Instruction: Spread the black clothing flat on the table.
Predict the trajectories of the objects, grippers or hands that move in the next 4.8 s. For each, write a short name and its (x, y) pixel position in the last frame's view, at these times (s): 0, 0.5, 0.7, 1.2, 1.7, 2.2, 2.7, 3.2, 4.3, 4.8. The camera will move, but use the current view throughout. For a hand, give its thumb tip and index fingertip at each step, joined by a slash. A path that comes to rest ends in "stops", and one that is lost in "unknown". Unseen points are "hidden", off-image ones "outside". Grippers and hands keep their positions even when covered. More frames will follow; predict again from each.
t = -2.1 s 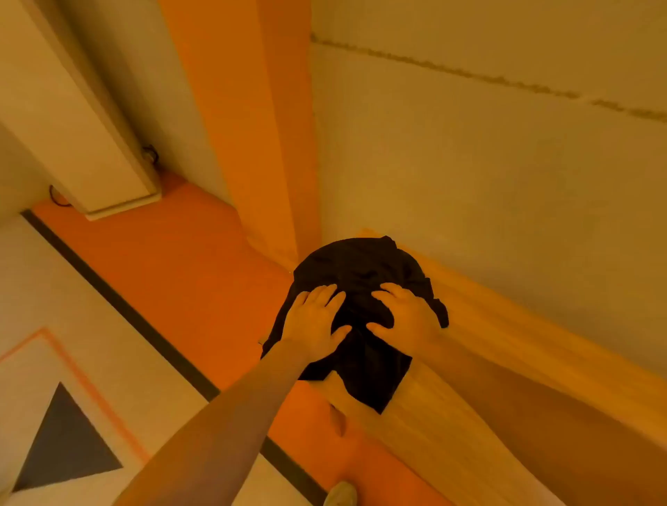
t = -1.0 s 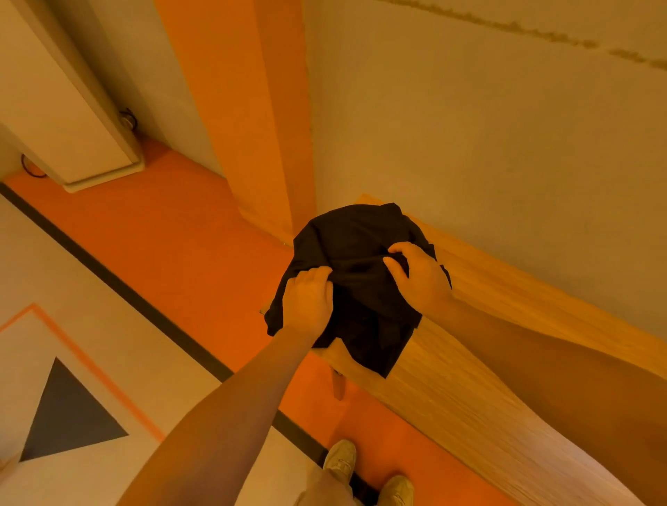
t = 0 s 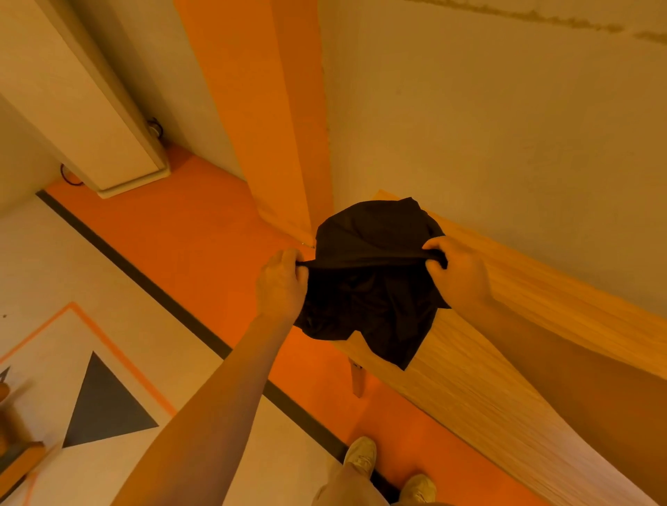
black sleeveless top: (373, 242) (375, 244) (374, 253) (385, 248) (383, 251) (390, 255) (390, 261) (383, 253) (391, 269) (423, 276)
left hand: (293, 268)/(298, 268) (306, 263)/(304, 261) (303, 259)/(293, 264) (369, 253)/(366, 257) (344, 251)/(336, 245) (381, 262)/(369, 272) (381, 271)/(382, 264) (379, 276)/(378, 244) (383, 266)/(388, 257) (433, 223)/(440, 216)
right hand: (430, 256)/(424, 244) (439, 229)/(440, 220) (418, 271)/(425, 257) (386, 276)/(393, 242) (423, 245)/(410, 236) (390, 269)/(389, 240) (411, 238)/(402, 240) (378, 268)/(371, 253) (400, 259)/(398, 256) (452, 232)/(450, 227)

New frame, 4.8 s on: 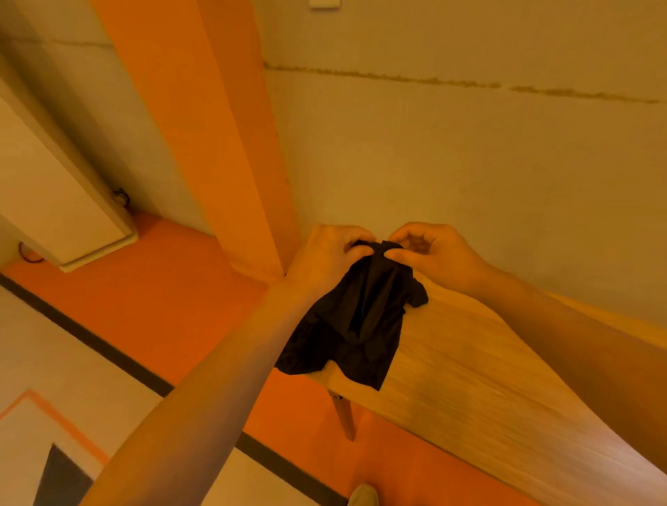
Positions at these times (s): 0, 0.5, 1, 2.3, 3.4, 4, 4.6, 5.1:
black sleeveless top: (370, 292) (504, 236) outside outside (552, 393) (539, 386) (540, 384) (538, 380)
left hand: (370, 246)/(376, 240) (580, 116)/(588, 100) outside (573, 1)/outside (432, 421)/(428, 420) (466, 353)/(458, 326) (483, 316)/(475, 294) (481, 298)/(473, 276)
right hand: (385, 252)/(382, 247) (604, 117)/(607, 114) outside outside outside (627, 428)/(637, 402) (629, 366)/(647, 351) (645, 349)/outside

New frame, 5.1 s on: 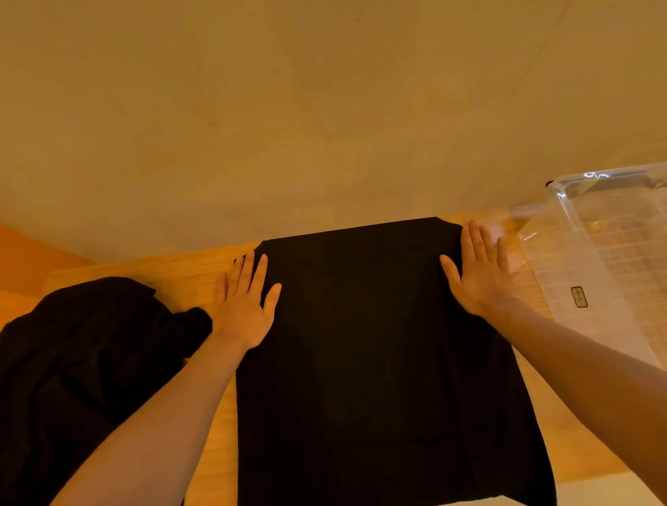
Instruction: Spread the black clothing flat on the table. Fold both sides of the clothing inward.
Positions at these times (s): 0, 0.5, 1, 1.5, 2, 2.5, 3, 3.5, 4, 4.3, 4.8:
black sleeveless top: (365, 349) (372, 338) (372, 345) (376, 347) (378, 361) (380, 378) (380, 374) (376, 392) (394, 448) (398, 489) (383, 395)
left hand: (275, 283)/(260, 254) (279, 267)/(264, 241) (322, 385)/(312, 345) (306, 396)/(292, 356) outside/(294, 464) outside/(282, 505) outside/(241, 485) (187, 493)/(196, 467) outside outside (201, 364)/(207, 356)
right hand: (444, 256)/(466, 227) (449, 243)/(464, 214) (428, 374)/(424, 334) (445, 391)/(438, 346) (502, 484)/(492, 427) (522, 494)/(502, 454) (545, 469)/(531, 443) (573, 449)/(563, 428) (610, 447)/(625, 470) (611, 480)/(601, 474) (542, 306)/(536, 312)

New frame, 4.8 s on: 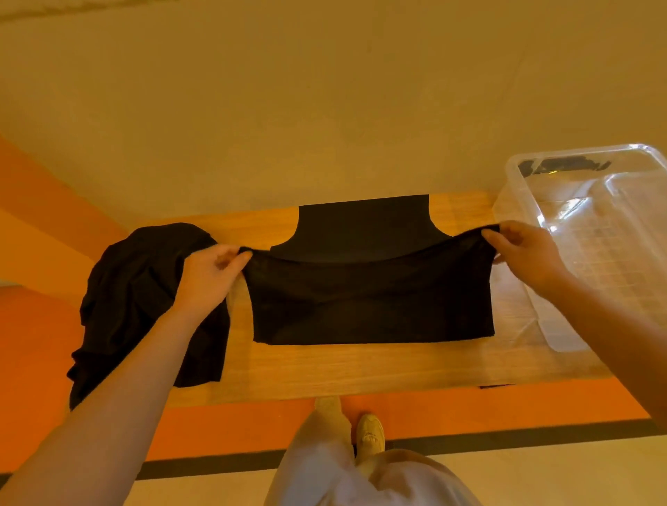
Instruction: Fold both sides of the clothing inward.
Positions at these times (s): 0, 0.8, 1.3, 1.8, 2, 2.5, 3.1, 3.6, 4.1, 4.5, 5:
black sleeveless top: (370, 287) (363, 249) (361, 293) (359, 293) (359, 306) (361, 306) (362, 305) (362, 308) (364, 307) (361, 281) (357, 275)
left hand: (248, 252)/(252, 250) (295, 297)/(288, 275) (292, 363)/(281, 341) (303, 296)/(295, 272) (303, 309)/(295, 284) (318, 253)/(309, 231) (292, 254)/(285, 239) (272, 260)/(272, 252) (263, 251)/(259, 252) (257, 217)/(250, 220) (310, 228)/(305, 209)
right hand: (487, 231)/(483, 236) (429, 288)/(432, 264) (439, 343)/(441, 318) (417, 273)/(425, 250) (418, 292)/(428, 268) (404, 222)/(414, 206) (426, 243)/(431, 226) (444, 255)/(450, 245) (452, 247)/(458, 240) (455, 210)/(458, 206) (403, 228)/(408, 210)

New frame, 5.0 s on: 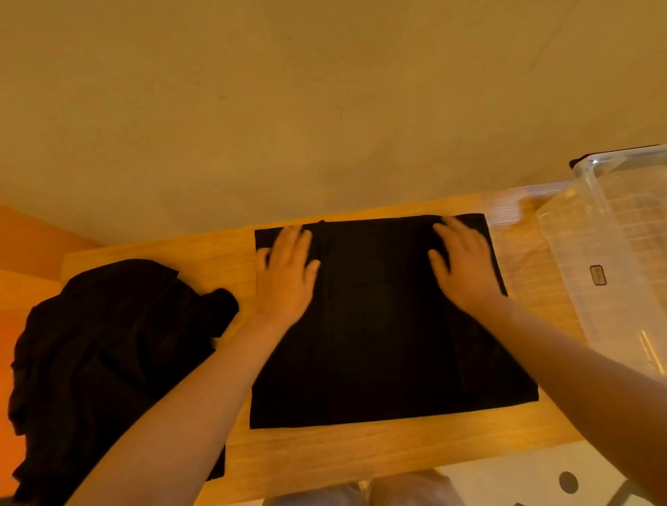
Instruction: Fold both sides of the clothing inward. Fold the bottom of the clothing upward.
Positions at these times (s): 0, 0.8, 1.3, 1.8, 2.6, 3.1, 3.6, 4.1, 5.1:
black sleeveless top: (380, 316) (379, 314) (383, 321) (390, 333) (395, 385) (397, 387) (391, 356) (380, 293) (373, 320)
left hand: (314, 258)/(304, 229) (350, 275)/(336, 241) (298, 345)/(275, 312) (311, 425)/(292, 382) (274, 498)/(278, 470) (245, 493)/(251, 469) (231, 367)/(231, 351) (244, 251)/(245, 257) (371, 337)/(378, 330)
right hand: (434, 251)/(439, 225) (389, 278)/(396, 244) (470, 323)/(484, 287) (478, 406)/(484, 359) (549, 470)/(520, 436) (559, 435)/(551, 414) (544, 316)/(529, 304) (495, 228)/(491, 227) (380, 348)/(374, 330)

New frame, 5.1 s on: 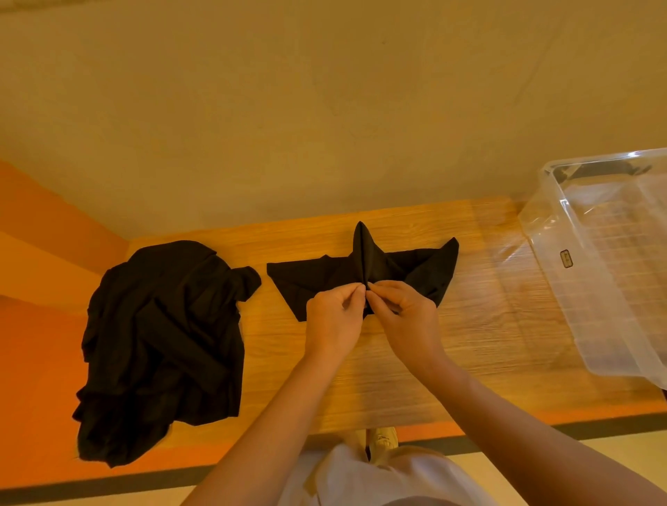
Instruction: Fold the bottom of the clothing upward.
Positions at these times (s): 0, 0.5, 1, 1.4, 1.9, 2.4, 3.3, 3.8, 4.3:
black sleeveless top: (365, 273) (366, 275) (368, 274) (368, 276) (366, 223) (370, 163) (352, 190) (347, 147) (352, 252)
left hand: (362, 284)/(369, 283) (355, 271)/(362, 280) (367, 245)/(353, 246) (348, 226)/(357, 231) (325, 151)/(339, 155) (278, 80)/(292, 96) (278, 123)/(281, 132) (271, 47)/(265, 46) (301, 289)/(301, 286)
right hand: (369, 296)/(365, 282) (375, 295)/(372, 282) (370, 299)/(369, 284) (368, 301)/(367, 285) (429, 242)/(428, 228) (486, 94)/(480, 86) (465, 104)/(457, 97) (451, 28)/(444, 28) (426, 273)/(421, 261)

